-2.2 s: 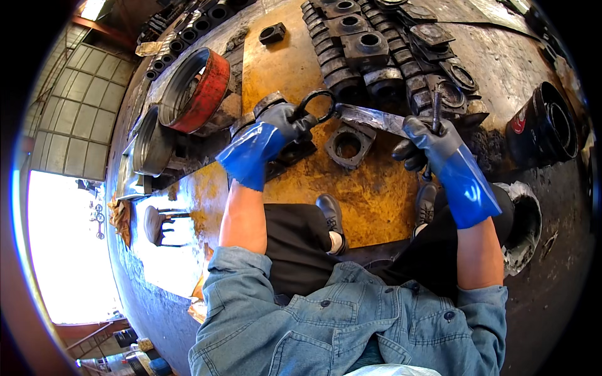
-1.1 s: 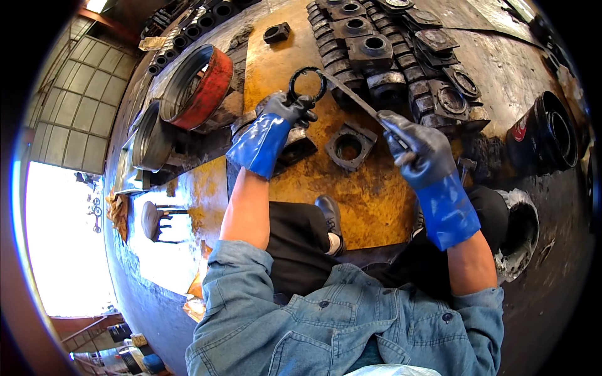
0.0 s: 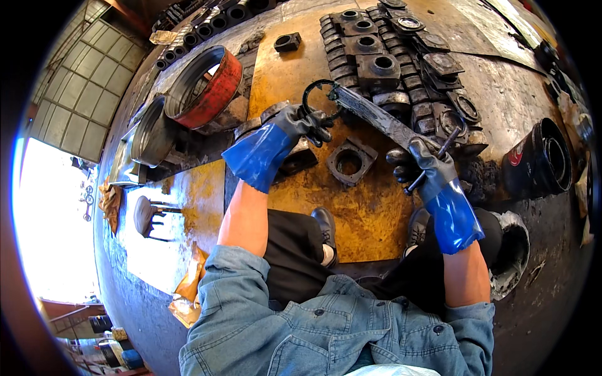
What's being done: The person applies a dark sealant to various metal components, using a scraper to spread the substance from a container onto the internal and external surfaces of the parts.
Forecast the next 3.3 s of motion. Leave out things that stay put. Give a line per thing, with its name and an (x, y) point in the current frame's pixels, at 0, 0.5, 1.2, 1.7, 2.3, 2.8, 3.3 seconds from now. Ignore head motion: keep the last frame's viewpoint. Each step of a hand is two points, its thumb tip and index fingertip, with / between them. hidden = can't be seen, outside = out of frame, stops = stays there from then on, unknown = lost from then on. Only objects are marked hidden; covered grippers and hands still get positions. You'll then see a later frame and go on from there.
black ring seal: (323, 100) (330, 112) (329, 107) (336, 102) (313, 79) (315, 76) (309, 76)
flat metal scraper with cross rod: (386, 122) (380, 127) (381, 129) (373, 137) (384, 118) (437, 78) (501, 274)
left hand: (319, 119)/(321, 117) (324, 128)/(324, 127) (326, 123)/(326, 125) (334, 115)/(334, 120) (316, 89)/(325, 96) (320, 86)/(327, 92) (309, 89)/(318, 90)
right hand: (418, 145)/(408, 140) (411, 145)/(402, 139) (406, 150)/(399, 144) (389, 156)/(383, 153) (416, 141)/(400, 137) (473, 133)/(452, 116) (517, 276)/(513, 270)

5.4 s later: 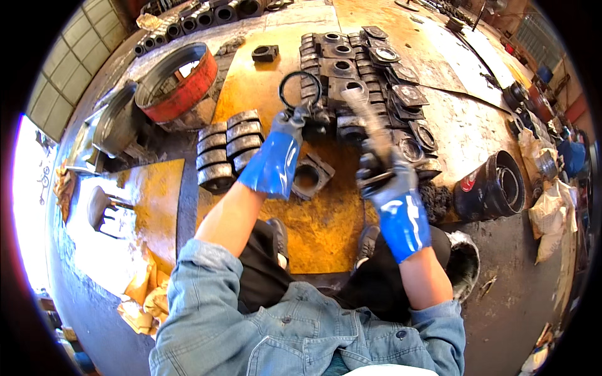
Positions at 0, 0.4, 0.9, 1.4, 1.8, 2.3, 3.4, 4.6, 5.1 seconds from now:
black ring seal: (300, 90) (307, 112) (295, 116) (315, 119) (312, 114) (296, 99) (328, 123) (515, 190) hidden
flat metal scraper with cross rod: (372, 127) (346, 124) (334, 127) (341, 138) (332, 141) (355, 136) (356, 145) (525, 201) (525, 197)
left hand: (306, 108)/(311, 106) (306, 129)/(308, 132) (302, 128)/(298, 135) (311, 134)/(307, 138) (307, 128)/(306, 132) (298, 114)/(304, 118) (322, 142)/(318, 142) (301, 138)/(299, 134) (299, 131)/(299, 129)
right hand: (399, 146)/(381, 142) (363, 140)/(349, 135) (362, 149)/(349, 149) (362, 160)/(353, 154) (357, 183)/(357, 171) (373, 162)/(365, 155) (377, 164)/(368, 158) (528, 205)/(524, 206) (529, 215)/(524, 211)

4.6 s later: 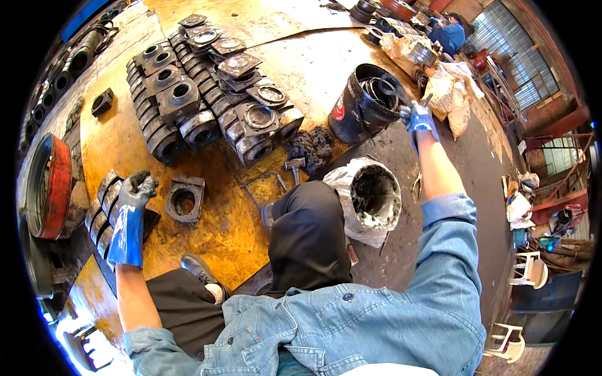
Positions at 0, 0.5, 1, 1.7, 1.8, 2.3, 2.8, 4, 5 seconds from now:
flat metal scraper with cross rod: (402, 97) (399, 94) (198, 171) (202, 214) (205, 212) (191, 220) (178, 221) (197, 192) (199, 187)
left hand: (142, 179)/(141, 175) (136, 175)/(137, 171) (119, 173)/(124, 175) (114, 187)/(113, 183) (113, 190)/(112, 184) (104, 195)/(103, 189) (98, 198)/(99, 194) stops
right hand: (407, 99)/(403, 102) (412, 108)/(404, 106) (227, 172)/(220, 166) (221, 213)/(216, 208) (221, 213)/(216, 209) (211, 220)/(211, 215) (186, 221)/(186, 215) (222, 188)/(213, 188) (218, 183)/(212, 181)

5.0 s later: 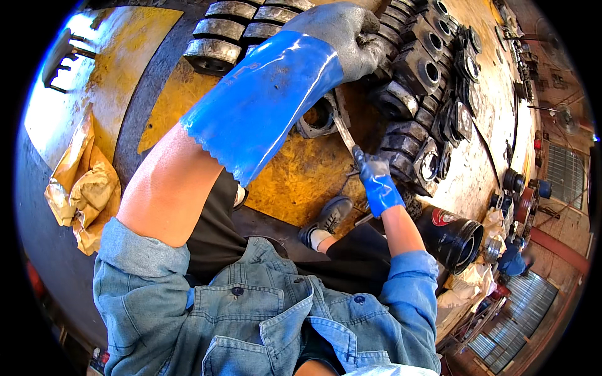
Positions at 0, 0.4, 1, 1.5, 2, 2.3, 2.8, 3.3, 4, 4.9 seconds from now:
flat metal scraper with cross rod: (345, 134) (342, 121) (338, 120) (345, 130) (339, 126) (345, 123) (369, 110) (395, 96) hidden (355, 310)
left hand: (371, 55)/(360, 40) (371, 47)/(356, 29) (378, 44)/(360, 28) (382, 44)/(364, 23) (377, 41)/(361, 23) (382, 48)/(367, 31) (378, 61)/(364, 49) (411, 65)/(405, 47) (376, 63)/(373, 51) (340, 71)/(338, 67)
right hand: (360, 157)/(356, 147) (365, 141)/(358, 131) (360, 140)/(352, 129) (362, 149)/(354, 135) (354, 143)/(349, 132) (346, 131)/(350, 129) (330, 116)/(331, 112) (351, 113)/(353, 108) (425, 287)/(429, 277) (351, 322)/(348, 316)

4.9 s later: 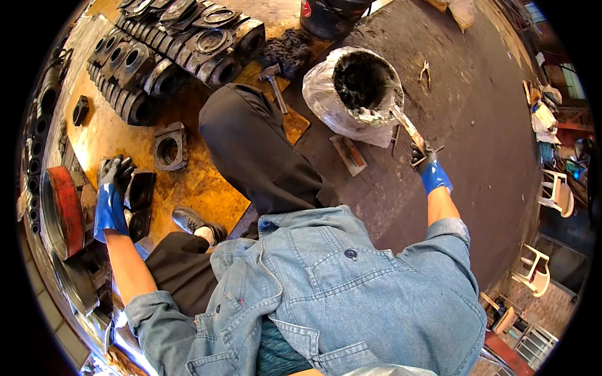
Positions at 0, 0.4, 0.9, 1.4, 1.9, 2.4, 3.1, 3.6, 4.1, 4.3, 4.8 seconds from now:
flat metal scraper with cross rod: (408, 129) (439, 137) (419, 96) outside (175, 138) (173, 136) (180, 135) (182, 142) (197, 152) (194, 156) (195, 159)
square metal bearing housing: (170, 148) (170, 148) (170, 148) (170, 148) (171, 152) (175, 150) (173, 154) (171, 159) (177, 162) (180, 163) (183, 165)
left hand: (114, 162)/(117, 158) (129, 172)/(135, 167) (136, 168)/(144, 166) (149, 175)/(155, 173) (182, 163)/(187, 165) (176, 168)/(180, 172) (165, 167)/(168, 169) (164, 171)/(167, 174) (176, 174)/(175, 180) (178, 180)/(178, 189) (189, 189)/(190, 190)
right hand: (424, 139)/(414, 141) (452, 151)/(444, 149) (438, 110)/(425, 111) outside (196, 127)/(183, 126) (195, 130)/(179, 128) (202, 134)/(199, 130) (209, 140)/(205, 139) (222, 151)/(225, 151) (218, 160)/(220, 159) (217, 172)/(219, 165)

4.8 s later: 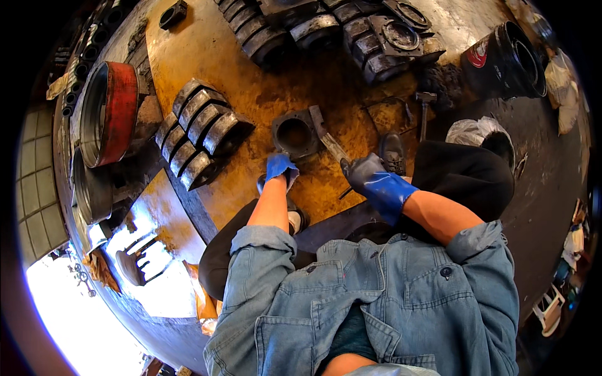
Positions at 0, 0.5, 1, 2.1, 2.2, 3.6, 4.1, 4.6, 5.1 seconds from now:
flat metal scraper with cross rod: (333, 148) (343, 154) (329, 140) (351, 138) (350, 138) (340, 129) (340, 132) (312, 145) (344, 120)
left hand: (290, 160)/(290, 161) (299, 167)/(297, 163) (300, 167)/(291, 164) (294, 162)/(297, 163) (292, 162)/(295, 163) (289, 161)/(291, 158) (289, 154)/(294, 159) (294, 156)/(298, 157) (293, 157)/(293, 158)
right hand: (354, 176)/(355, 168) (351, 181)/(353, 172) (348, 170)/(351, 166) (363, 143)/(362, 143) (361, 141)/(360, 141) (354, 135)/(355, 136) (350, 140)/(351, 140) (334, 142)/(331, 143) (355, 126)/(353, 126)

